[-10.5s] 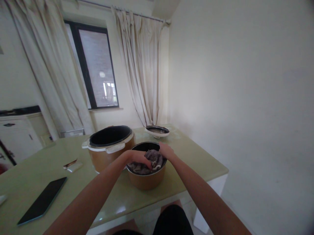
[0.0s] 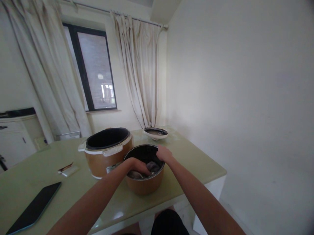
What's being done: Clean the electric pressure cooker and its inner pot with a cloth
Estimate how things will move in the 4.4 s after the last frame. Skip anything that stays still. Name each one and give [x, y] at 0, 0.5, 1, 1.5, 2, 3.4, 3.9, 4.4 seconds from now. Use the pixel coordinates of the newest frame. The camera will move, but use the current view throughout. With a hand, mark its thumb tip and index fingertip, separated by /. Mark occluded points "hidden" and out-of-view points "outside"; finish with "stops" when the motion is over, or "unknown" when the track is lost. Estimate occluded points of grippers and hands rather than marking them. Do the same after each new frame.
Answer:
grey-purple cleaning cloth: [146, 171] [149, 158] [154, 157] [157, 165] [154, 167] [163, 162] [155, 167] [151, 166]
copper-coloured inner pot with black lining: [144, 170] [145, 169] [148, 165] [147, 165] [147, 165] hidden [154, 163] [153, 164]
left hand: [149, 178]/[148, 176] [151, 152]/[151, 152] [154, 160]/[155, 147] [156, 175]/[152, 170] [152, 179]/[146, 172] [167, 170]/[159, 164] [152, 180]/[147, 169] [147, 179]/[145, 165]

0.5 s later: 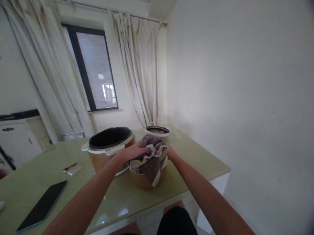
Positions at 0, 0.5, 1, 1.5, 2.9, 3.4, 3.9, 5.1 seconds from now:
grey-purple cleaning cloth: [151, 157] [156, 156] [160, 163] [156, 165] [166, 160] [157, 165] [154, 165] [168, 160]
copper-coloured inner pot with black lining: [148, 168] [151, 164] [150, 163] [150, 164] hidden [156, 162] stops
left hand: [154, 151]/[154, 150] [156, 159]/[158, 146] [159, 173]/[155, 169] [155, 177]/[149, 171] [170, 169]/[162, 162] [155, 179]/[150, 167] [150, 178]/[148, 164] [171, 168]/[162, 165]
right hand: [156, 149]/[159, 148] [160, 148]/[163, 146] [164, 148]/[163, 146] [163, 148]/[161, 146] unknown

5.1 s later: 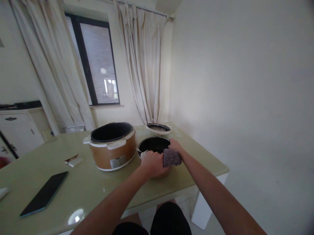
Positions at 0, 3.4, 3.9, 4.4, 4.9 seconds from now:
grey-purple cleaning cloth: [168, 157] hidden [114, 174] [140, 174] hidden
copper-coloured inner pot with black lining: [155, 157] [149, 158] [148, 159] [155, 160] [156, 158]
right hand: [168, 147]/[167, 143] [162, 145]/[160, 143] [162, 145]/[159, 142] [168, 147]/[163, 143] [169, 146]/[165, 141]

